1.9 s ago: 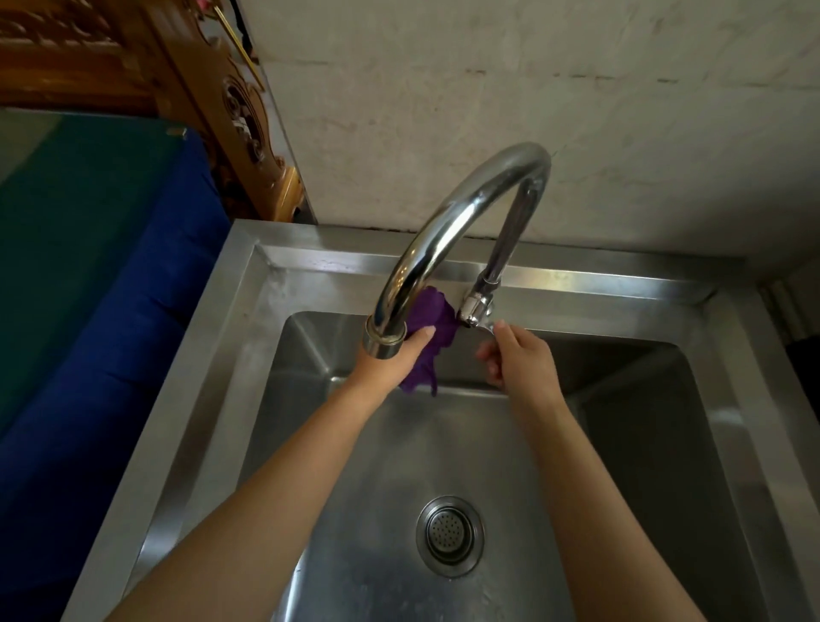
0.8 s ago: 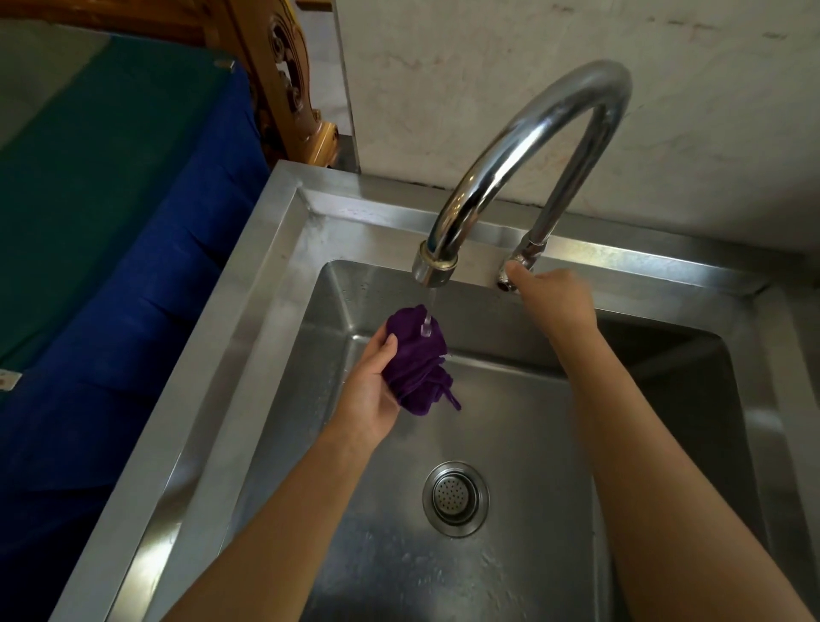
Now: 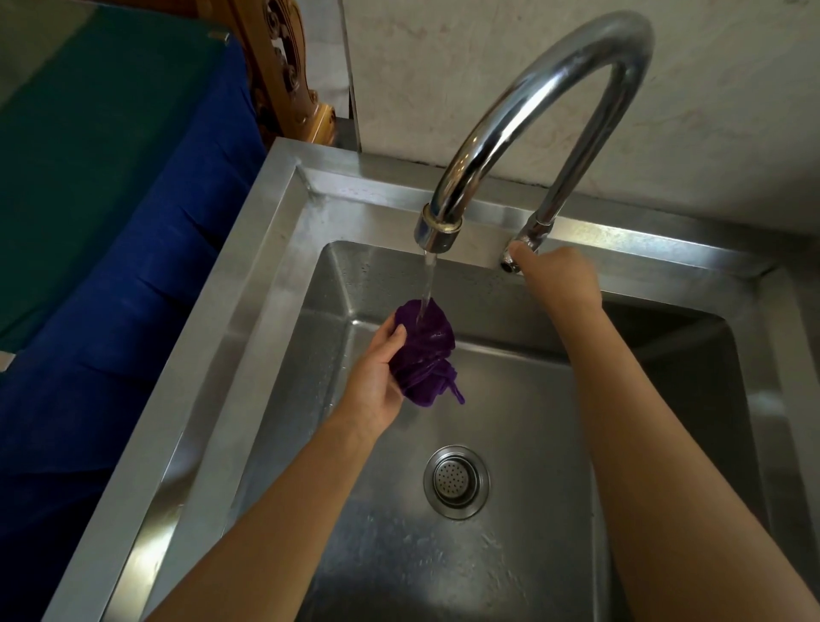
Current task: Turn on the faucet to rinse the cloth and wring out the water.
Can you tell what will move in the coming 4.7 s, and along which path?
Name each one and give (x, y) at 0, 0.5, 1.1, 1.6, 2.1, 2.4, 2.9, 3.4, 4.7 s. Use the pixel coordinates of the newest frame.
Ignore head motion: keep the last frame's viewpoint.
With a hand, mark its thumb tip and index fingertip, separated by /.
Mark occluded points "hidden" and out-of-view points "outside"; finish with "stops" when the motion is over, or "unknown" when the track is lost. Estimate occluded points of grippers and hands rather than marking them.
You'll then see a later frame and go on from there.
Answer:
purple cloth: (423, 353) (419, 365) (415, 379) (417, 377) (418, 364) (417, 369) (414, 349) (421, 362) (424, 380)
left hand: (408, 331)/(414, 311) (405, 349)/(404, 331) (393, 355)/(408, 361) (397, 339)/(423, 354) (405, 343)/(413, 347) (395, 352)/(393, 335) (414, 336)/(431, 342) (415, 335)/(428, 360) (402, 342)/(420, 369)
right hand: (513, 244)/(528, 275) (593, 257)/(560, 284) (441, 381)/(438, 369) (413, 371)/(421, 352) (443, 332)/(444, 346) (429, 356)/(426, 341) (398, 348)/(412, 330) (424, 321)/(427, 333) (437, 337)/(429, 353)

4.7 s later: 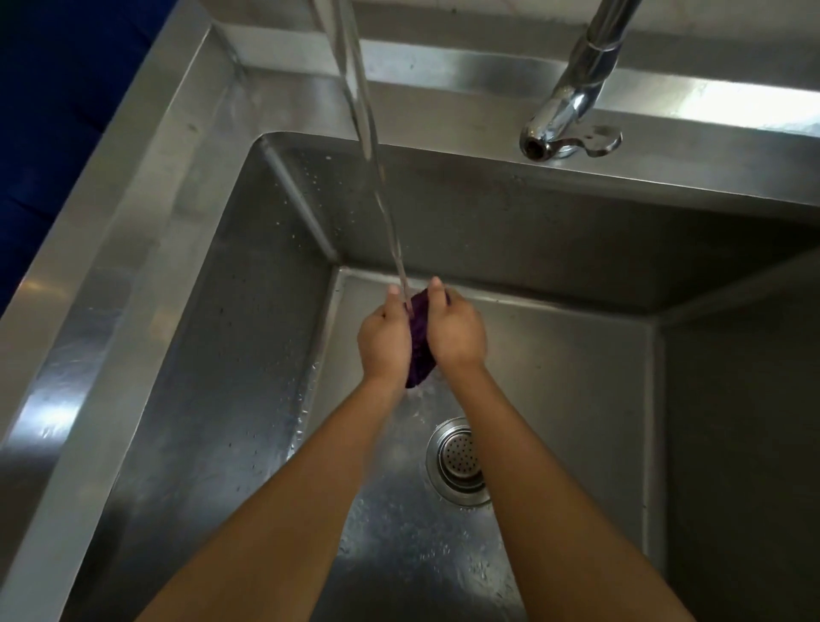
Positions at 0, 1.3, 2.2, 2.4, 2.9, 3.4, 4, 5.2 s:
purple cloth: (420, 336) (419, 318) (413, 334) (408, 337) (421, 310) (408, 314) (416, 294) (432, 314)
left hand: (391, 287)/(415, 322) (393, 298)/(415, 303) (396, 282)/(419, 297) (403, 272)/(422, 297) (396, 280)/(394, 271) (401, 276)/(416, 284) (403, 255)/(423, 297) (418, 281)/(425, 284)
right hand: (436, 279)/(429, 302) (436, 285)/(424, 287) (420, 297)/(427, 276) (398, 295)/(414, 287) (442, 266)/(444, 278) (421, 288)/(432, 266) (421, 260)/(426, 282) (631, 80)/(534, 165)

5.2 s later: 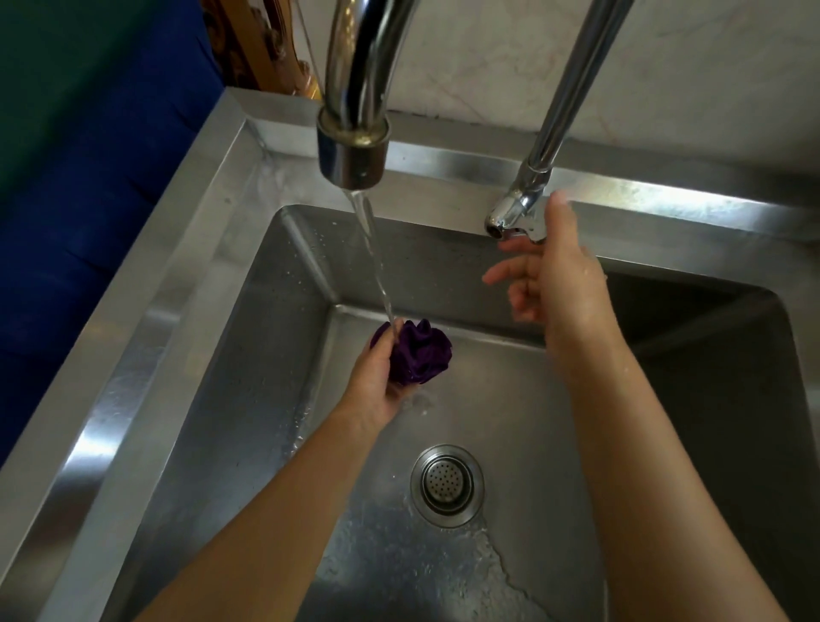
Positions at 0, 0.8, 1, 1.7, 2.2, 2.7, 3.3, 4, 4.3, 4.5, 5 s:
purple cloth: (418, 351) (410, 350) (410, 351) (420, 389) (423, 384) (424, 376) (425, 373) (412, 391) (422, 367) (439, 366) (429, 360)
chrome faucet handle: (534, 226) (522, 233) (539, 245) stops
left hand: (405, 323)/(412, 325) (396, 321)/(403, 321) (391, 318)/(405, 323) (394, 336)/(415, 367) (399, 339)/(412, 354) (395, 334)/(425, 361) (418, 335)/(420, 349) (408, 361)/(418, 378) (394, 330)/(413, 366) (416, 315)/(425, 358) (420, 323)/(418, 343)
right hand: (557, 195)/(495, 244) (535, 232)/(494, 245) (544, 235)/(492, 242) (431, 354)/(434, 375) (441, 359)/(440, 335) (434, 341)/(432, 359) (443, 321)/(430, 344) (402, 352)/(409, 360) (436, 332)/(425, 366) (458, 328)/(444, 370) (434, 325)/(423, 351)

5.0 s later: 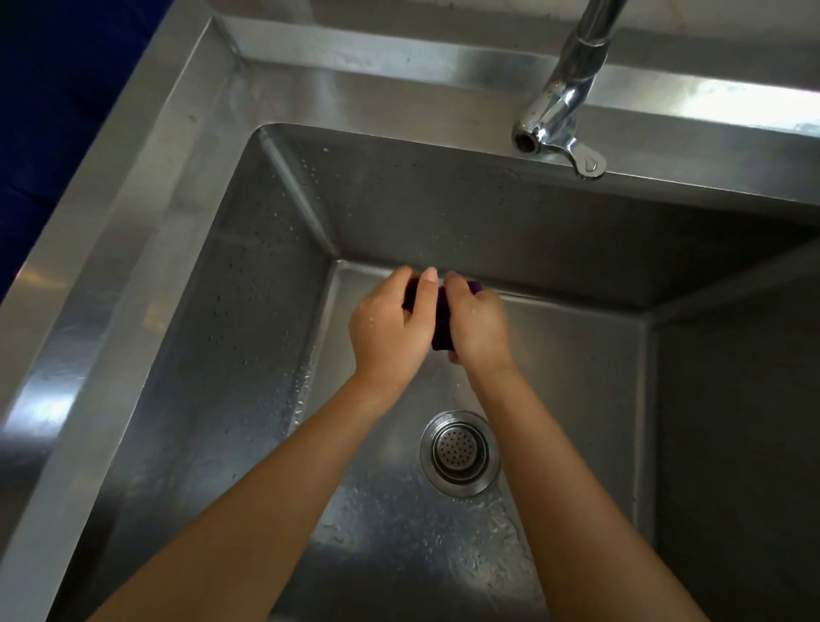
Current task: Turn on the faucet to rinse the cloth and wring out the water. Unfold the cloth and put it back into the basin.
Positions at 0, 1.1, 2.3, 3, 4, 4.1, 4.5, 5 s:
purple cloth: (441, 314) (422, 324) (490, 361) (526, 496) hidden hidden hidden hidden
left hand: (429, 268)/(427, 295) (387, 274)/(421, 321) (459, 288)/(471, 323) (543, 432)/(530, 476) unknown
right hand: (447, 275)/(434, 305) (445, 274)/(435, 310) (498, 303)/(486, 357) (552, 456)/(549, 466) unknown

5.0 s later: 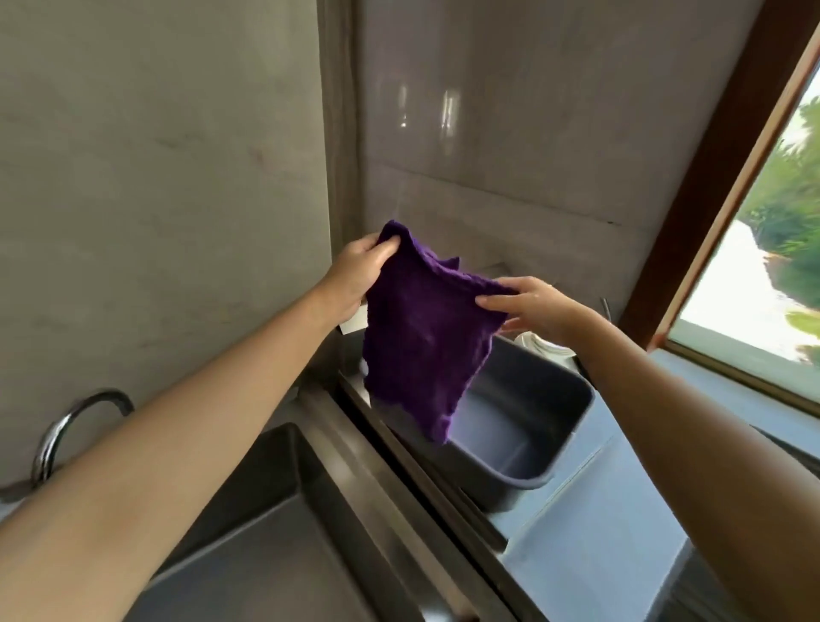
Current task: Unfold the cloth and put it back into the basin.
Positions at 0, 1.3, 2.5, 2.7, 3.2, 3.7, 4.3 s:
purple cloth: (427, 328) (503, 352) (502, 320) (497, 315) (516, 333) (462, 311) (494, 418)
left hand: (399, 236)/(413, 236) (469, 285)/(479, 278) (468, 302)/(472, 277) (463, 286)/(481, 272) (464, 302)/(465, 307) (445, 282)/(441, 268) (475, 415)/(473, 416)
right hand: (477, 303)/(466, 297) (516, 286)/(512, 289) (516, 251)/(511, 260) (526, 256)/(522, 261) (525, 259)/(522, 264) (492, 266)/(488, 263) (499, 387)/(504, 387)

